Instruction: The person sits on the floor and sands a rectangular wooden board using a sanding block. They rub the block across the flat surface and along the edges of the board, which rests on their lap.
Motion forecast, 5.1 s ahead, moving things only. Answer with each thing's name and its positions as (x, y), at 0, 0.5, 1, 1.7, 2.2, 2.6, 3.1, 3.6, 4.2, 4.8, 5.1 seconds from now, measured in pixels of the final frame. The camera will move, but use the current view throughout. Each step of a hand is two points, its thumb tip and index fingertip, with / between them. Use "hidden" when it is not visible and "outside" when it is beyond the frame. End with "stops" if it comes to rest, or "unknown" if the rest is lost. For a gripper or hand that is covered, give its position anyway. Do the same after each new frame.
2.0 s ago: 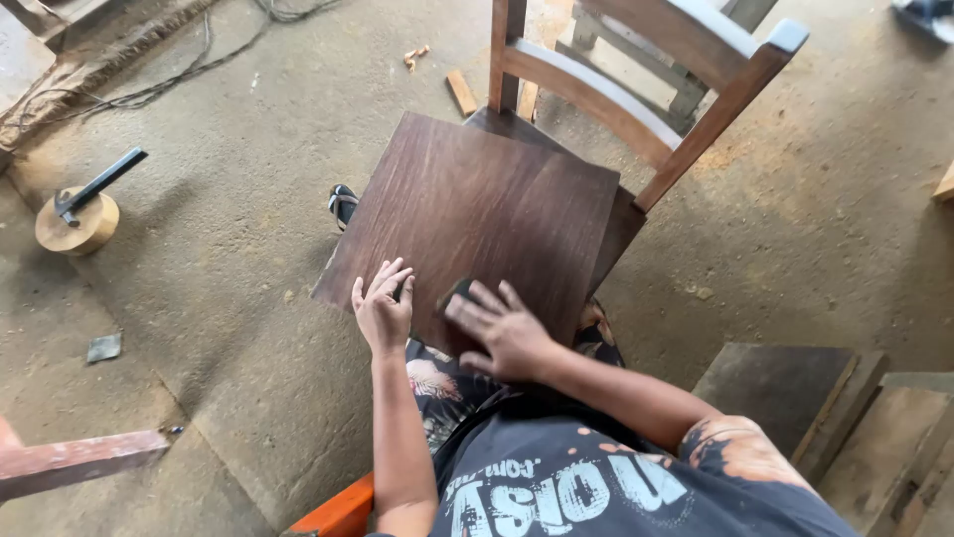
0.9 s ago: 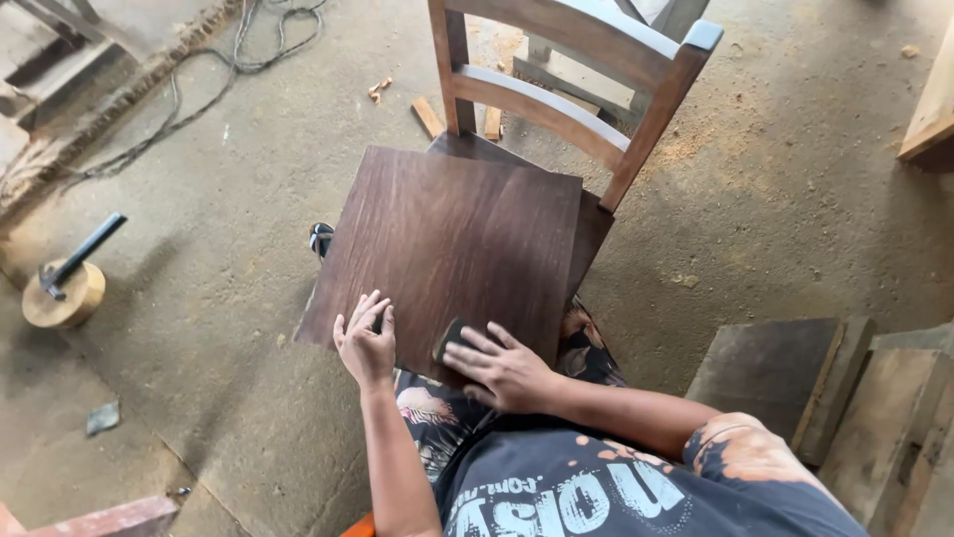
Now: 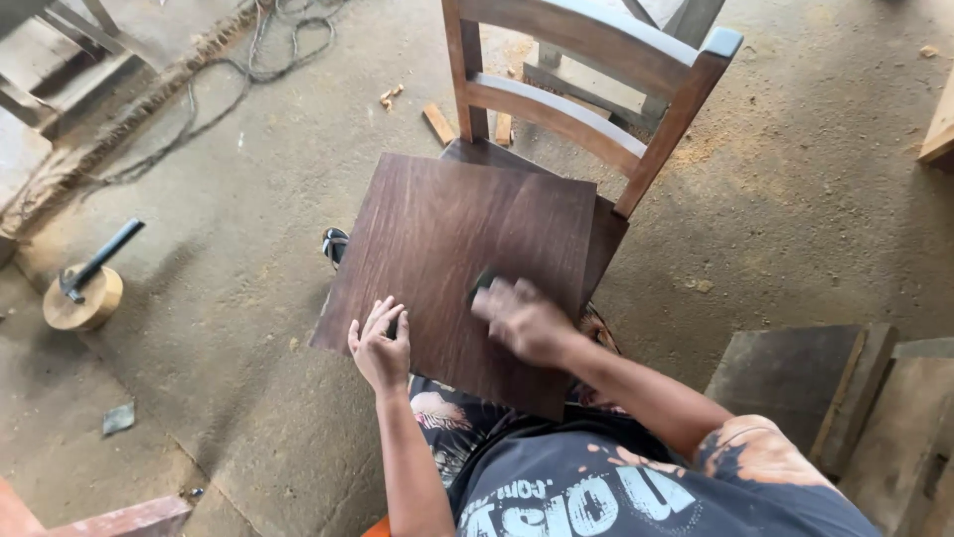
black sanding block: (486, 292) (531, 277) (497, 313) (510, 322) (509, 322) (510, 323) (503, 302) (476, 322) (533, 285) (549, 285) (543, 342)
left hand: (404, 314)/(404, 307) (405, 314)/(405, 307) (404, 312)/(404, 306) (427, 277)/(369, 244) (449, 174)/(405, 127) (436, 225)/(381, 183) (382, 317)/(304, 352) (405, 311)/(329, 348) (402, 319)/(326, 346) (401, 320)/(329, 331) (402, 324)/(325, 346)
right hand: (486, 331)/(477, 303) (521, 305)/(516, 275) (499, 357)/(487, 325) (508, 362)/(496, 327) (507, 361)/(495, 327) (507, 362)/(494, 328) (505, 347)/(487, 311) (490, 367)/(467, 332) (507, 332)/(509, 285) (544, 330)/(535, 291) (561, 372)/(544, 359)

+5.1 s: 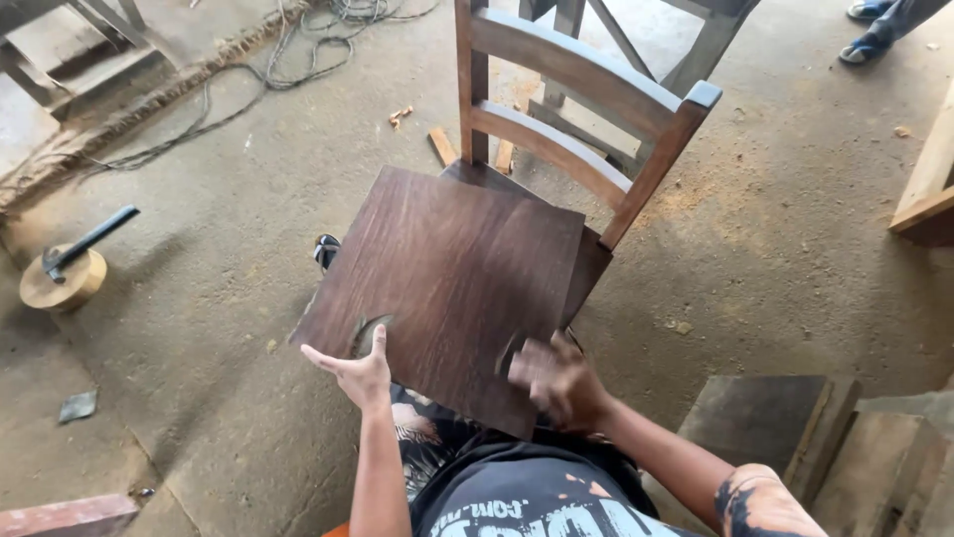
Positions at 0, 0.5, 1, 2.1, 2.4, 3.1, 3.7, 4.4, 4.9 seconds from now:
dark brown wooden board: (444, 291) (444, 284) (437, 263) (440, 264) (442, 263) (443, 265) (439, 266) (441, 273) (441, 275)
black sanding block: (516, 359) (506, 391) (516, 312) (528, 293) (506, 357) (490, 375) (505, 368) (520, 316) (479, 367)
curled piece of sandpaper: (368, 334) (368, 335) (358, 297) stops
left hand: (380, 329)/(300, 342) (375, 324)/(291, 354) (366, 283)/(291, 300) (365, 287)/(296, 301) (367, 286)/(301, 301) (365, 288)/(303, 304) (364, 290)/(302, 306) (365, 289)/(326, 312) (366, 290)/(335, 309)
right hand: (531, 390)/(515, 376) (532, 430)/(503, 410) (522, 342)/(521, 327) (532, 327)/(518, 305) (524, 385)/(500, 371) (515, 397)/(482, 385) (517, 391)/(495, 385) (537, 351)/(508, 325) (488, 416)/(473, 382)

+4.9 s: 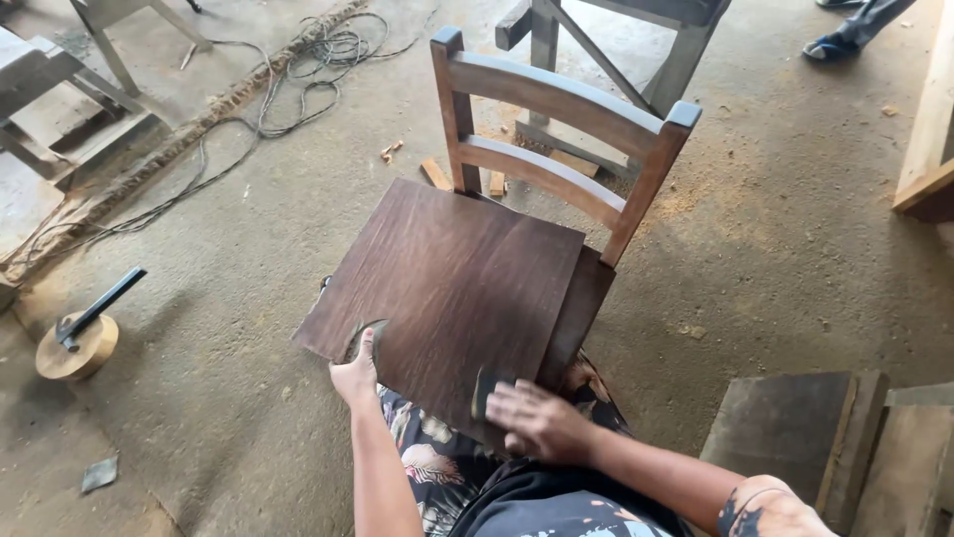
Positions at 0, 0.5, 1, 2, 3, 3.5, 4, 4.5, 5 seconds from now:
black sanding block: (489, 397) (510, 355) (515, 346) (513, 367) (511, 422) (519, 405) (519, 398) (524, 369) (555, 297)
left hand: (372, 329)/(344, 350) (372, 331)/(360, 346) stops
right hand: (503, 445)/(485, 412) (515, 390)/(510, 369) (516, 408)/(496, 360) (522, 414)/(507, 377) (517, 450)/(514, 447) (541, 420)/(520, 430) (531, 418)/(517, 420) (528, 402)/(517, 383) (543, 327)/(542, 299)

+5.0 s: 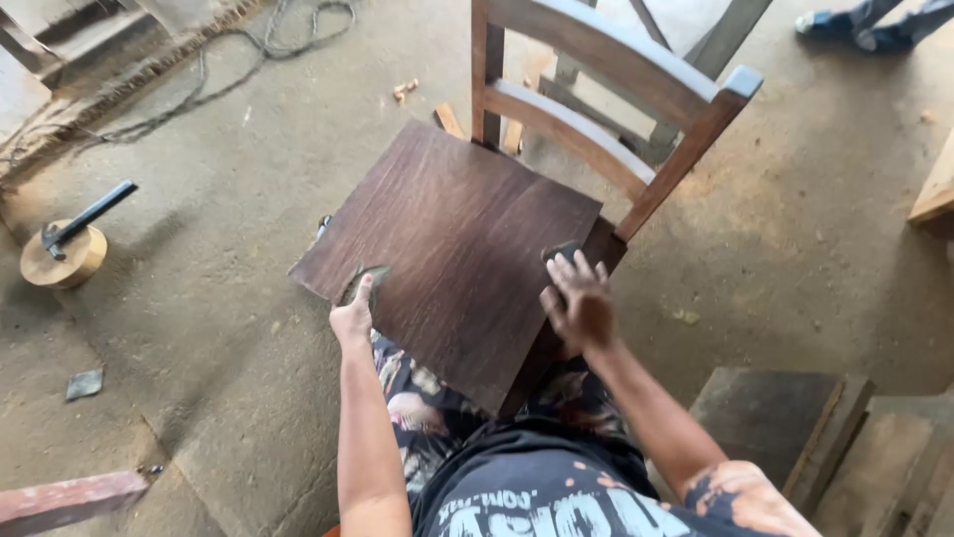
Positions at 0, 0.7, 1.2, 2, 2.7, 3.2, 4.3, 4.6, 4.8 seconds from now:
black sanding block: (562, 263) (564, 230) (576, 231) (575, 235) (569, 250) (577, 232) (547, 232) (549, 227) (503, 271)
right hand: (545, 291)/(548, 263) (542, 249)/(551, 223) (537, 252)/(564, 220) (525, 263)/(564, 231) (526, 275)/(551, 244) (534, 253)/(570, 223) (516, 252)/(539, 227) (522, 241)/(551, 208) (480, 298)/(497, 254)

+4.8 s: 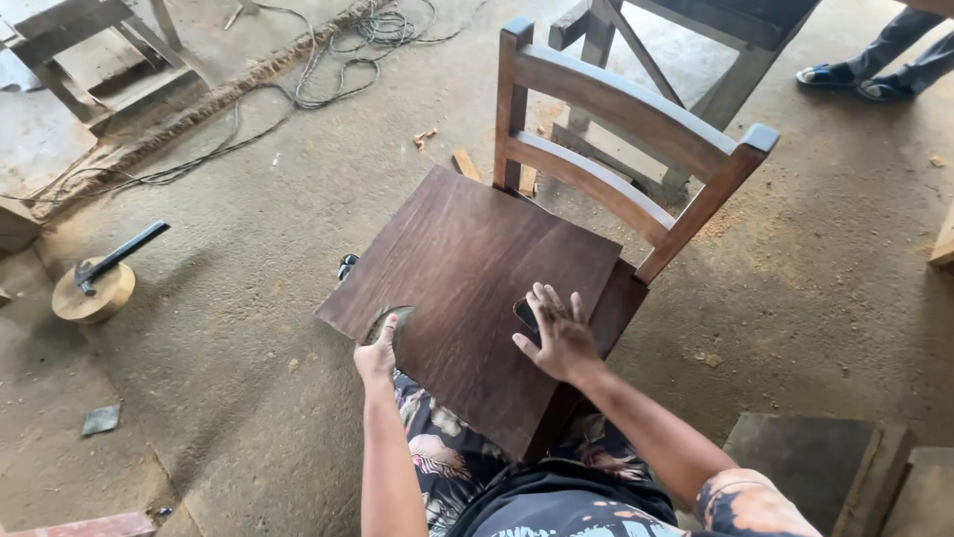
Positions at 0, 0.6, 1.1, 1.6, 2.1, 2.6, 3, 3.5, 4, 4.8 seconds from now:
dark brown wooden board: (471, 306) (470, 303) (473, 298) (468, 296) (465, 293) (466, 292) (467, 290) (465, 291) (469, 299) (474, 285)
black sanding block: (534, 312) (566, 247) (550, 250) (539, 317) (539, 330) (556, 309) (541, 302) (525, 324) (510, 382) (494, 391)
curled piece of sandpaper: (386, 325) (384, 325) (387, 317) (395, 309) (397, 308) (397, 309) (399, 308) (398, 308) (398, 313) (395, 304)
left hand: (397, 313)/(375, 317) (394, 313)/(375, 324) (395, 312)/(350, 328) (403, 300)/(367, 289) (405, 301)/(368, 288) (407, 299)/(372, 288) (408, 299)/(373, 288) (408, 301)/(371, 287) (407, 303)/(368, 288) (405, 296)/(370, 278)
right hand: (512, 338)/(527, 294) (542, 262)/(572, 229) (530, 265)/(557, 231) (516, 331)/(512, 302) (521, 359)/(524, 321) (525, 346)/(534, 313) (514, 365)/(521, 309) (507, 384)/(508, 330) (521, 428)/(505, 403) (508, 472)/(488, 414)

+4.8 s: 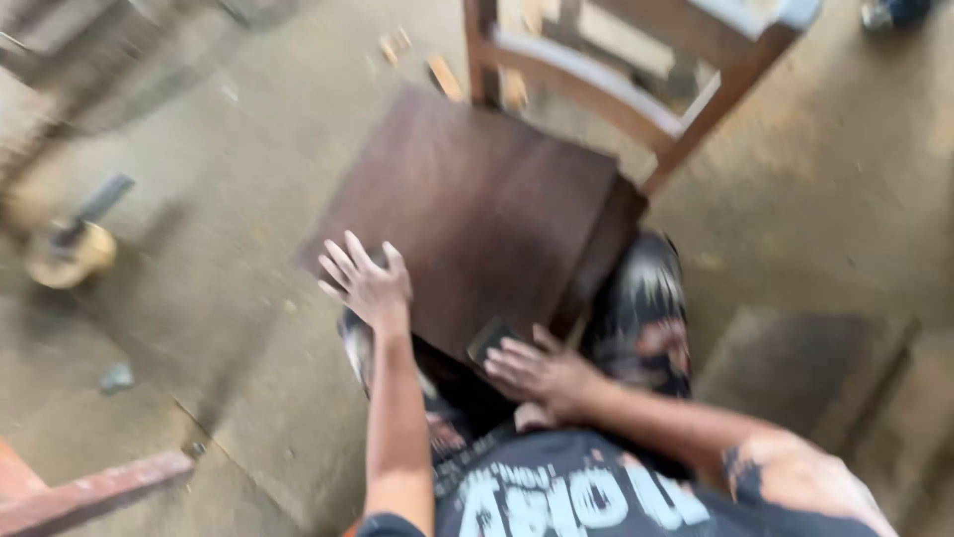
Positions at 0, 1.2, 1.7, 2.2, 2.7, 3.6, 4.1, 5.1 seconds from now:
dark brown wooden board: (462, 231) (449, 246) stops
black sanding block: (492, 345) (598, 190) (527, 294) (550, 281) (581, 243) (568, 253) (554, 262) (526, 301)
right hand: (512, 423)/(487, 369) (579, 198)/(592, 169) (521, 337)/(506, 302) (536, 329)/(527, 281) (569, 283)/(564, 244) (543, 306)/(546, 256) (536, 319)/(538, 270) (520, 369)/(511, 318)

